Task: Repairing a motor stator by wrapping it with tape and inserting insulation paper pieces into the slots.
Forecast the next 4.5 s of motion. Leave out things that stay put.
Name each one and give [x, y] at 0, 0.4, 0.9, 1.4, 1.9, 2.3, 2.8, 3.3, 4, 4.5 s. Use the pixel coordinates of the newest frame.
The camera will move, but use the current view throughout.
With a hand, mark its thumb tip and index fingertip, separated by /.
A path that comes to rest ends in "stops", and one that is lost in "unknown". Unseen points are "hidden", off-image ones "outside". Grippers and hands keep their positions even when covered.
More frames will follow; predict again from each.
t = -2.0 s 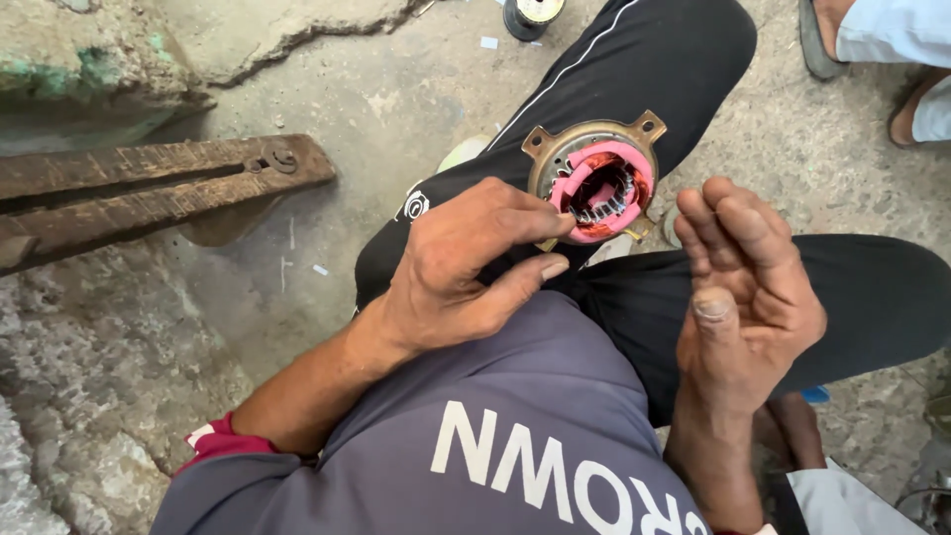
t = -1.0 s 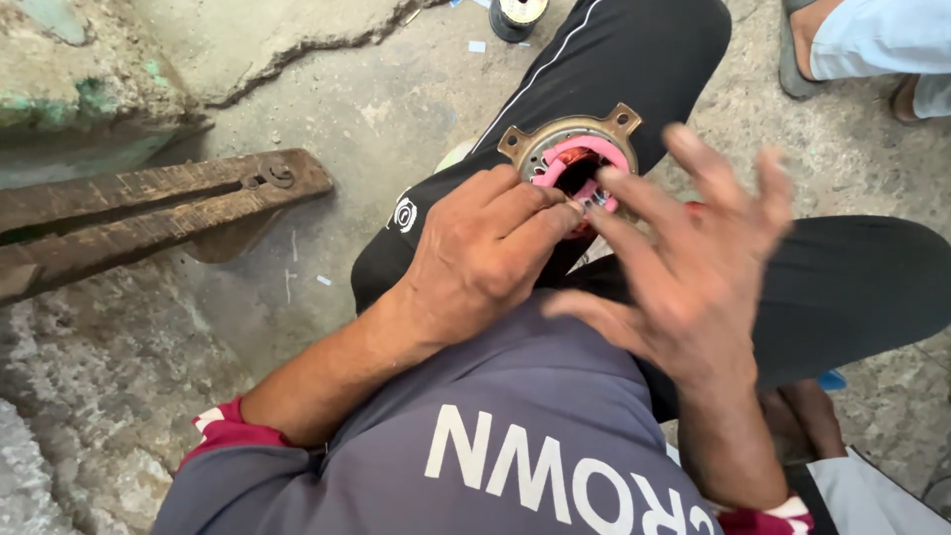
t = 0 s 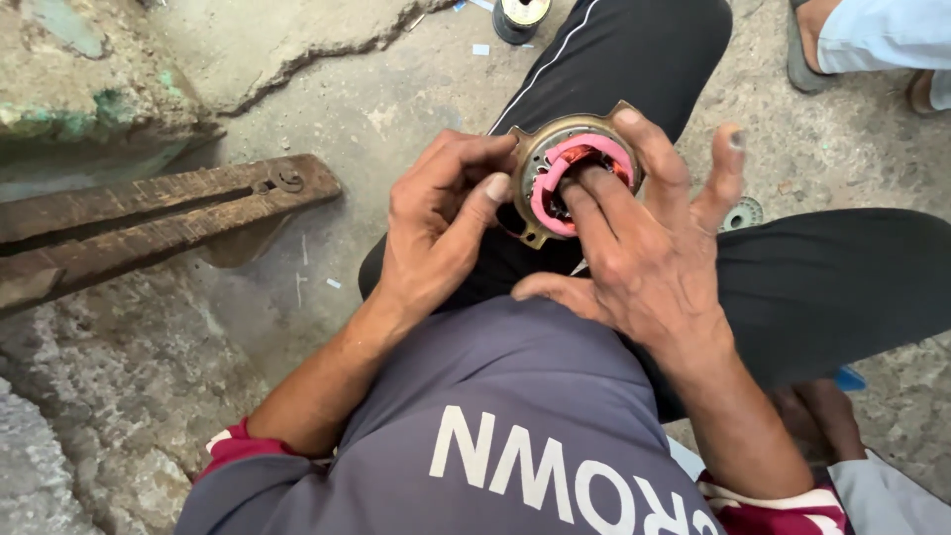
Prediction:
left hand: [501, 184]/[512, 146] [503, 207]/[527, 186] [534, 221]/[540, 203] [572, 216]/[563, 157] [562, 219]/[550, 153] [504, 182]/[507, 142] [535, 199]/[527, 146] [584, 218]/[586, 190] [563, 222]/[557, 200] [535, 221]/[527, 191]
right hand: [508, 290]/[587, 182] [519, 319]/[562, 252] [525, 272]/[584, 188] [548, 337]/[600, 250] [516, 318]/[581, 202] [504, 283]/[572, 186] [579, 283]/[628, 201] [553, 285]/[590, 231] [536, 266]/[578, 185] [562, 309]/[614, 227]

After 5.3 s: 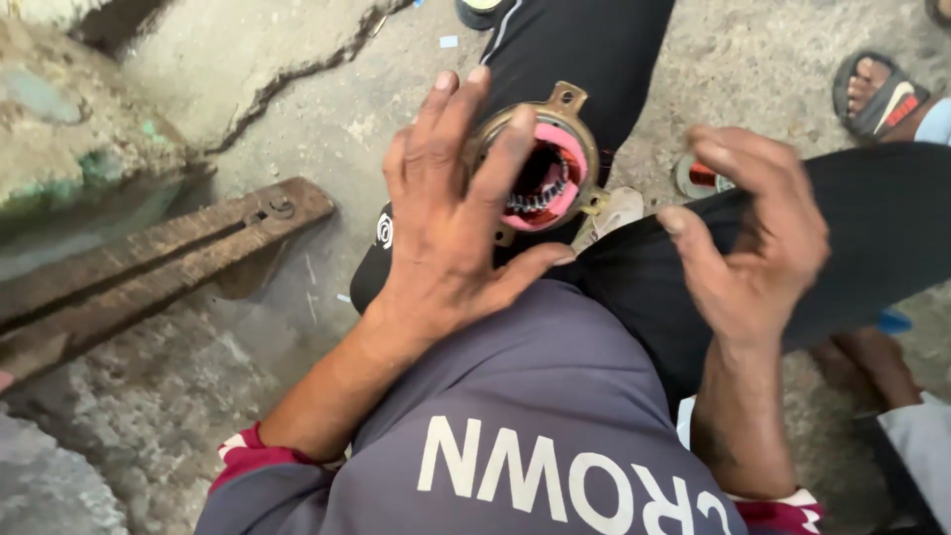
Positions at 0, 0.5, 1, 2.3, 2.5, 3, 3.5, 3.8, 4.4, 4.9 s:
motor stator with copper windings and pink tape: [532, 171] [548, 165] [545, 164] [535, 160] [529, 169] [463, 164] [531, 153] [539, 159] [554, 158] [556, 162]
left hand: [573, 247]/[525, 121] [568, 236]/[575, 106] [571, 236]/[572, 98] [523, 186]/[516, 172] [523, 195]/[520, 180] [449, 182]/[456, 167] [516, 191]/[513, 169] [520, 190]/[512, 177] [526, 191]/[519, 178] [557, 237]/[557, 216]
right hand: [641, 216]/[687, 155] [617, 169]/[625, 142] [619, 177]/[629, 139] [609, 166]/[608, 140] [614, 171]/[610, 160] [599, 196]/[590, 179] [613, 169]/[605, 152] [624, 169]/[618, 152] [637, 170]/[641, 144] [581, 218]/[605, 182]

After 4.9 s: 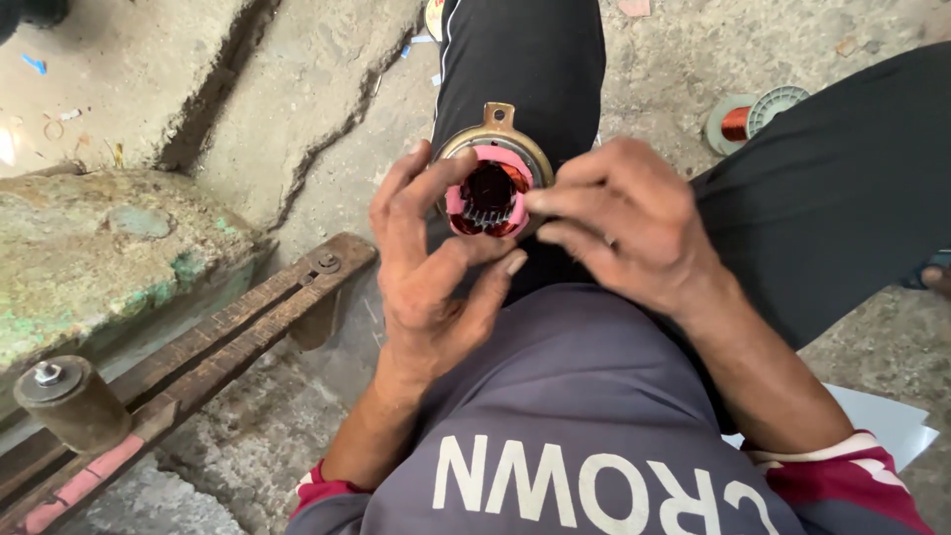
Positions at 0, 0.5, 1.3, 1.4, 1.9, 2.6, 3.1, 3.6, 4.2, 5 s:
motor stator with copper windings and pink tape: [492, 186] [481, 187] [493, 183] [494, 185] [488, 180] [488, 178] [478, 179] [475, 189] [465, 183] [482, 184]
left hand: [517, 253]/[500, 237] [486, 212]/[469, 208] [484, 216]/[493, 183] [464, 217]/[483, 189] [524, 247]/[542, 124] [551, 237]/[530, 209] [524, 235]/[500, 217] [477, 211]/[462, 207] [476, 239]/[452, 226] [549, 273]/[496, 198]
right hand: [541, 228]/[541, 192] [519, 205]/[529, 190] [580, 171]/[576, 155] [588, 170]/[583, 154] [578, 225]/[584, 205] [549, 247]/[571, 230] [510, 236]/[531, 207] [474, 181]/[476, 168] [490, 202]/[470, 187] [553, 225]/[559, 185]

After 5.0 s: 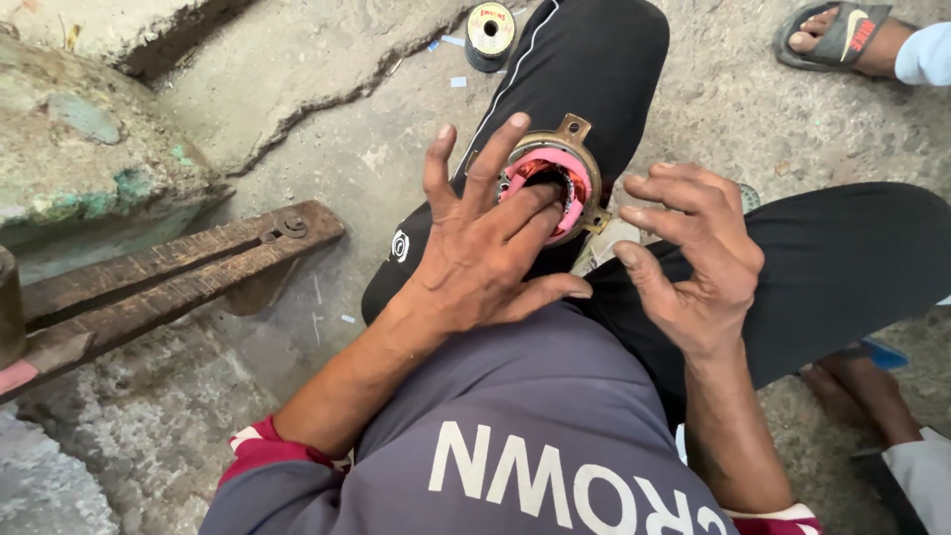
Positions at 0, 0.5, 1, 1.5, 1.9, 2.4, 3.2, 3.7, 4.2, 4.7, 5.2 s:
motor stator with copper windings and pink tape: [547, 187] [548, 187] [548, 189] [549, 190] [549, 191] [546, 190] [550, 188] [549, 186] [561, 183] [570, 185] [557, 190]
left hand: [588, 288]/[553, 205] [573, 255]/[533, 215] [547, 213]/[538, 202] [555, 212]/[539, 205] [537, 215]/[538, 195] [534, 231]/[523, 213] [512, 209]/[491, 138] [581, 246]/[589, 123] [588, 235]/[591, 181] [606, 232]/[595, 167] [555, 204]/[556, 192]
right hand: [610, 245]/[630, 210] [610, 242]/[624, 215] [608, 245]/[630, 210] [570, 287]/[601, 210] [528, 294]/[551, 208] [527, 310]/[560, 209] [558, 312]/[608, 221] [670, 204]/[673, 172] [638, 209]/[652, 173] stops

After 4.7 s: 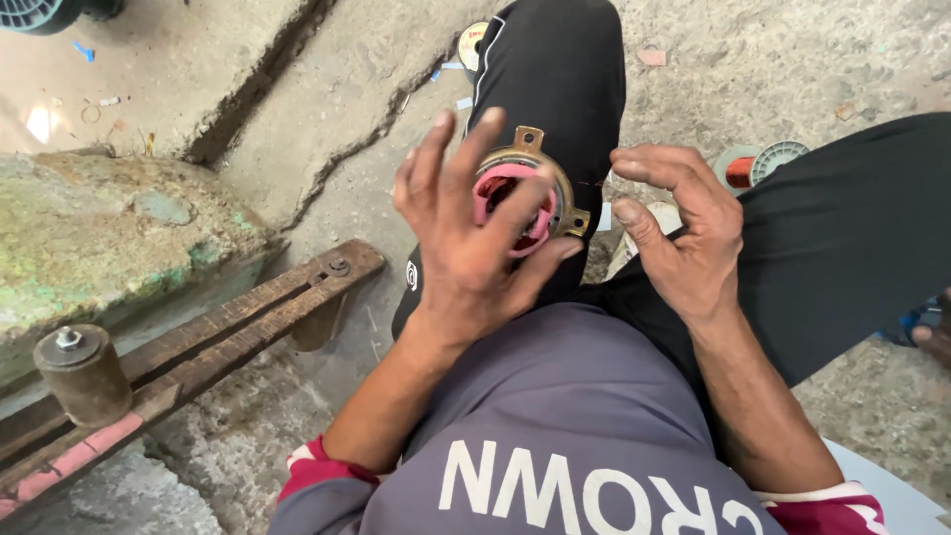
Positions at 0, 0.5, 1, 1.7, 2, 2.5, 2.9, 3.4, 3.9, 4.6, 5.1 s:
motor stator with copper windings and pink tape: [519, 201] [514, 206] [515, 212] [513, 222] [508, 220] [531, 198] [517, 218] [524, 206] [514, 206] [510, 215] [508, 221]
left hand: [568, 237]/[536, 179] [518, 219]/[512, 209] [520, 231]/[519, 215] [554, 289]/[543, 161] [545, 274]/[527, 141] [493, 240]/[456, 162] [465, 234]/[456, 175] [470, 226]/[473, 179] [533, 277]/[472, 177] [530, 286]/[467, 188] [532, 269]/[468, 198]
right hand: [609, 203]/[620, 166] [608, 201]/[619, 170] [606, 210]/[612, 179] [587, 250]/[580, 238] [569, 244]/[569, 235] [565, 259]/[562, 251] [547, 287]/[538, 274] [548, 270]/[547, 264] [553, 329]/[569, 241] [488, 347]/[517, 213] [554, 333]/[599, 235]

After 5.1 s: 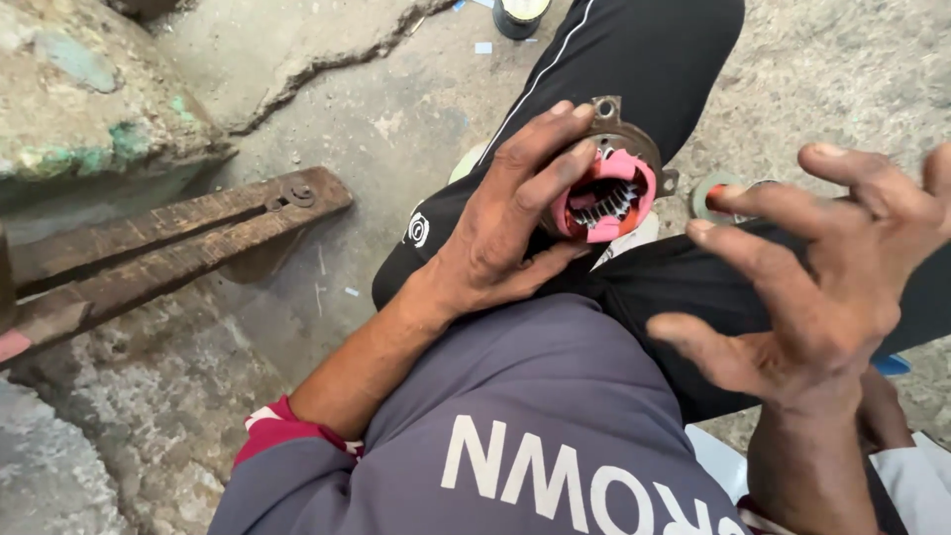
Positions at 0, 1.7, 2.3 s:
motor stator with copper windings and pink tape: [602, 184] [627, 180] hidden
left hand: [592, 242]/[588, 147] [602, 246]/[618, 137] unknown
right hand: [638, 320]/[700, 225] [663, 215]/[754, 114] [822, 346]/[837, 349]

